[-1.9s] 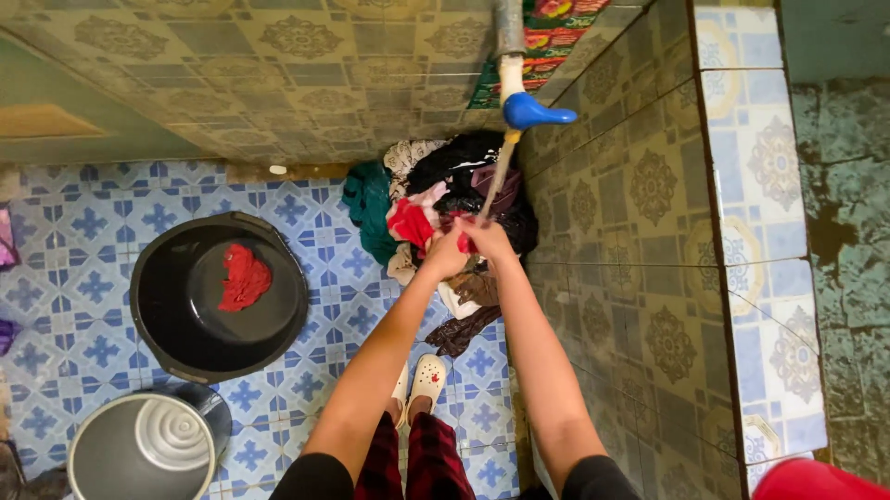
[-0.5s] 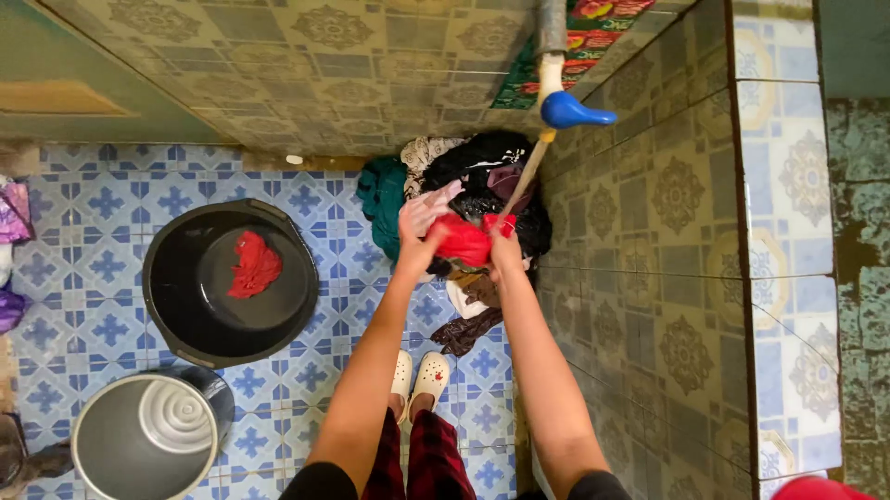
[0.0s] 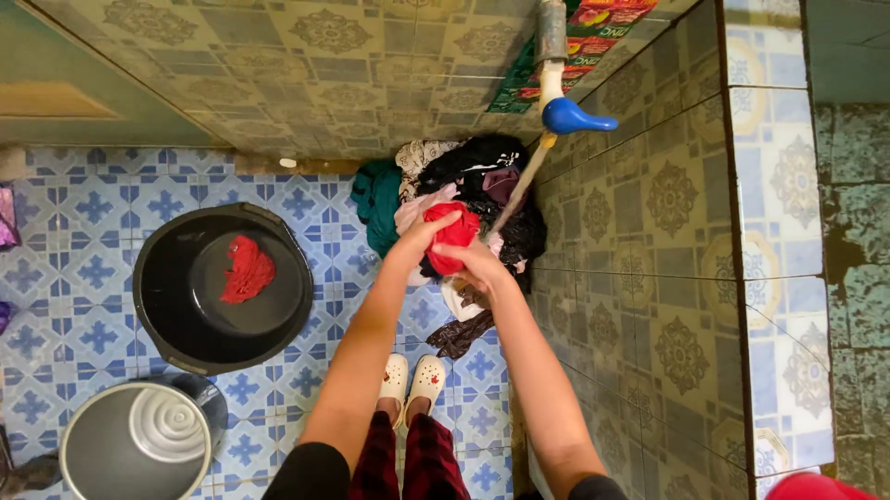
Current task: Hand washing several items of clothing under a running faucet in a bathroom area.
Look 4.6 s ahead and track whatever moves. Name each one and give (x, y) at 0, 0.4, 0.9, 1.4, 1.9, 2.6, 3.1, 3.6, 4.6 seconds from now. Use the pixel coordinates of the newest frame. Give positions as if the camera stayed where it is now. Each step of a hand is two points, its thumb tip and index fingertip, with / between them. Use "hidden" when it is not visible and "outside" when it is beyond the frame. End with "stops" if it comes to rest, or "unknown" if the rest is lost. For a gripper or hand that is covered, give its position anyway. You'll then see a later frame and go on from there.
red garment: (451, 236) (444, 226) (408, 241) (335, 289) (239, 294) (234, 281) stops
blue faucet handle: (570, 118) (570, 118) (570, 118) (570, 118) (570, 118) (570, 118) (570, 118) (570, 118) (526, 126)
left hand: (455, 212)/(453, 201) (462, 216)/(452, 196) (408, 226)/(400, 226) (319, 296)/(310, 284) (227, 320)/(186, 319) (349, 290)/(330, 264) (441, 251)/(428, 224) (483, 170)/(471, 133) (454, 200)/(443, 175)
right hand: (441, 241)/(446, 222) (423, 255)/(435, 223) (406, 258)/(417, 238) (341, 298)/(311, 270) (261, 306)/(205, 289) (390, 285)/(383, 270) (462, 290)/(469, 276) (561, 164)/(586, 132) (530, 150)/(547, 148)

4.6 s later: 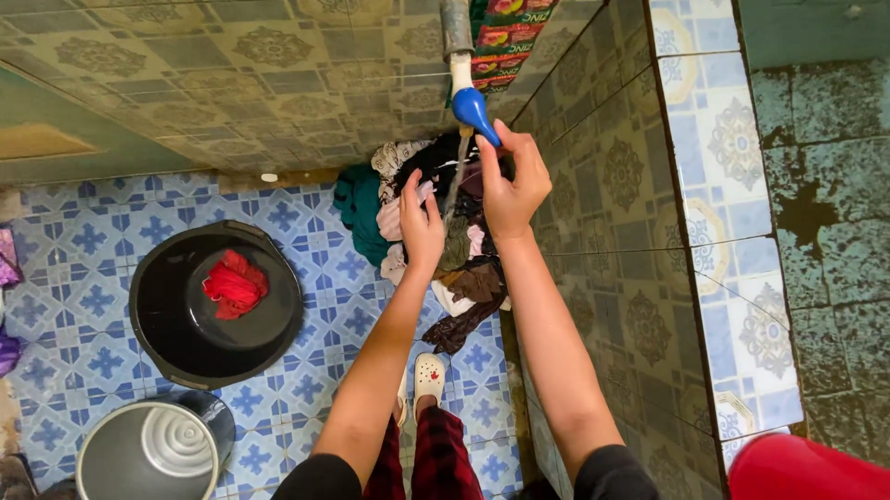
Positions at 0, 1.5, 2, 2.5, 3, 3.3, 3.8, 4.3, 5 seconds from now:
black garment: (463, 207) (450, 241) (447, 238) (455, 198) (421, 205) (426, 203) (442, 228) (428, 209) (437, 204)
blue faucet handle: (473, 112) (494, 141) (494, 141) (494, 141) (492, 123) (482, 128) (486, 121) (482, 112) (505, 105)
left hand: (431, 192)/(418, 169) (419, 280)/(408, 267) (446, 246)/(435, 233) (448, 209)/(434, 200) (425, 201)/(404, 195) (431, 205)/(414, 195) (420, 199)/(413, 188) (428, 202)/(407, 194) (415, 196)/(399, 183)
right hand: (485, 135)/(499, 131) (458, 240)/(461, 238) (467, 245)/(467, 247) (516, 170)/(526, 140) (504, 135)/(498, 112) (495, 144)/(490, 122) (497, 221)/(492, 220) (518, 96)/(522, 63) (477, 228)/(470, 233)

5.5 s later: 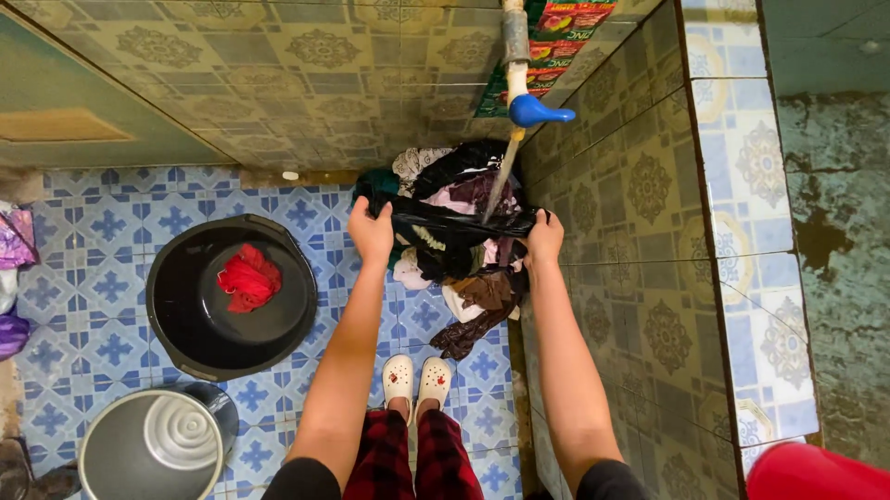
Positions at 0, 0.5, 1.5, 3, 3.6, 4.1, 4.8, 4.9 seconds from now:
black garment: (449, 229) (455, 236) (461, 239) (451, 233) (448, 224) (468, 218) (456, 231) (463, 236)
left hand: (390, 201)/(375, 208) (378, 202)/(357, 203) (435, 258)/(418, 218) (447, 209)/(433, 190) (447, 219)/(449, 227) (455, 189)/(467, 187) (383, 210)/(388, 212) (389, 221)/(394, 227)
right hand: (543, 209)/(534, 209) (579, 234)/(572, 227) (509, 227)/(504, 209) (470, 241)/(469, 234) (479, 233)/(472, 219) (462, 246)/(471, 247) (531, 222)/(523, 220) (537, 220)/(529, 217)

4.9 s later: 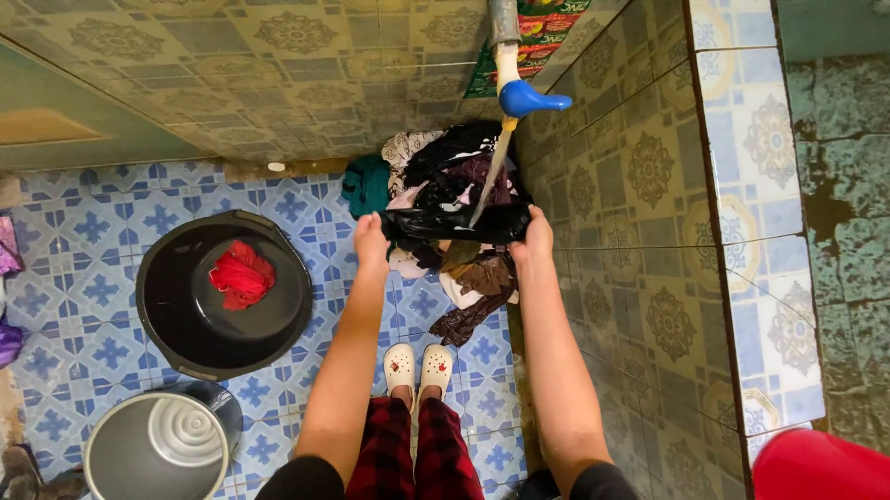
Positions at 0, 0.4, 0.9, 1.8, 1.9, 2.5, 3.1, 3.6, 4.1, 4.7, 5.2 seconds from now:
black garment: (453, 224) (476, 229) (485, 219) (447, 212) (459, 219) (482, 225) (459, 228) (443, 224) (441, 229) (451, 234) (472, 253)
left hand: (376, 211)/(382, 217) (471, 226)/(451, 213) (433, 218)/(431, 218) (396, 186)/(386, 180) (409, 198)/(408, 190) (478, 194)/(475, 199) (400, 189)/(400, 193) (459, 225)/(465, 226) (461, 209)/(471, 219) (445, 223)/(458, 257) (461, 202)/(465, 215)
right hand: (529, 203)/(520, 200) (508, 196)/(502, 190) (543, 189)/(541, 184) (525, 203)/(519, 200) (538, 206)/(533, 203) (535, 206)/(529, 211) (519, 206)/(511, 207) (486, 209)/(477, 210) (465, 213)/(476, 227) (473, 226)/(478, 220) (484, 229)/(470, 243)

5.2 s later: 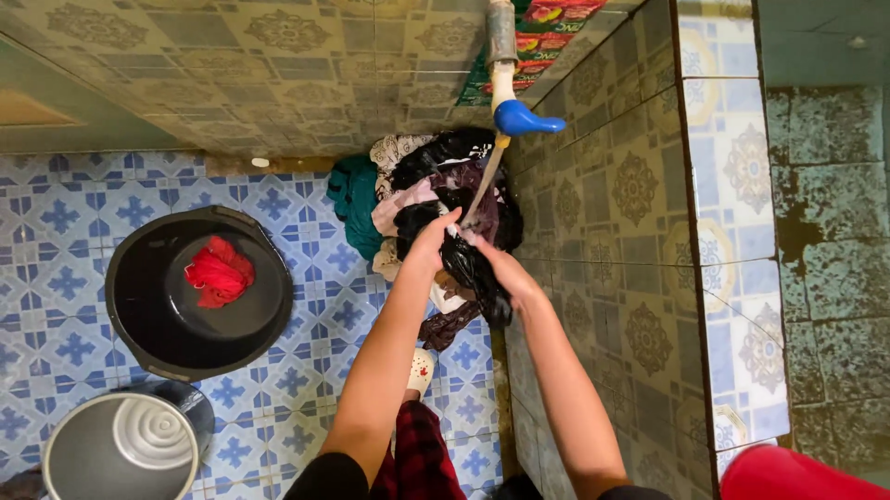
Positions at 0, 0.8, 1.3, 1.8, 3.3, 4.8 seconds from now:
black garment: (466, 261) (456, 263) (430, 218) (440, 255) (437, 258) (433, 242)
left hand: (457, 210)/(460, 223) (436, 227)/(471, 244) (466, 227)/(462, 248) (461, 262)/(460, 252) (453, 205)/(441, 196) (469, 270)/(457, 247)
right hand: (479, 238)/(465, 251) (466, 225)/(464, 221) (462, 211)/(463, 233) (466, 222)/(468, 226) (473, 207)/(488, 212) (444, 227)/(462, 223)

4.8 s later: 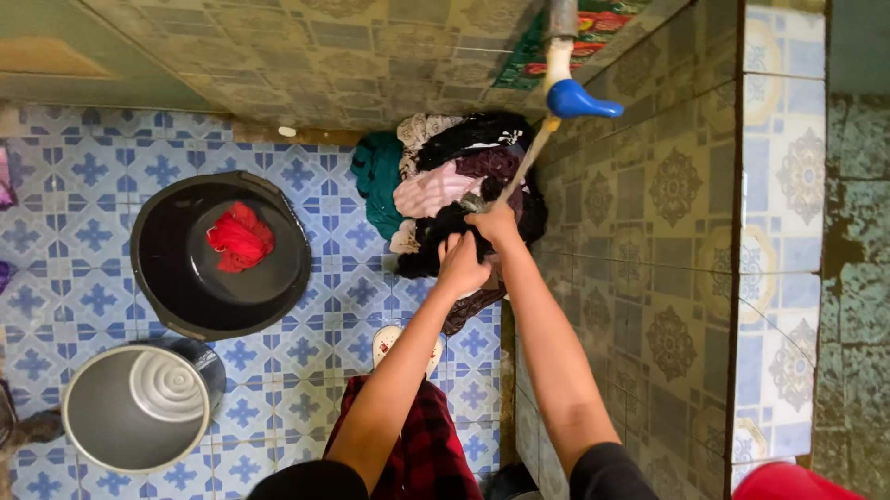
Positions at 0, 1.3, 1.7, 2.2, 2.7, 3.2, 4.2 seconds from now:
black garment: (452, 233) (448, 233) (436, 207) (385, 179) (375, 208) (426, 203) (403, 211)
left hand: (487, 265)/(476, 239) (398, 220)/(433, 226) (394, 200)/(444, 194) (424, 214)/(410, 221) (401, 242)/(370, 219) (367, 192)/(387, 208) (403, 190)/(373, 186)
right hand: (464, 218)/(483, 215) (461, 227)/(456, 233) (472, 217)/(449, 214) (392, 257)/(398, 241) (427, 221)/(393, 240) (442, 196)/(426, 195) (413, 243)/(427, 196)

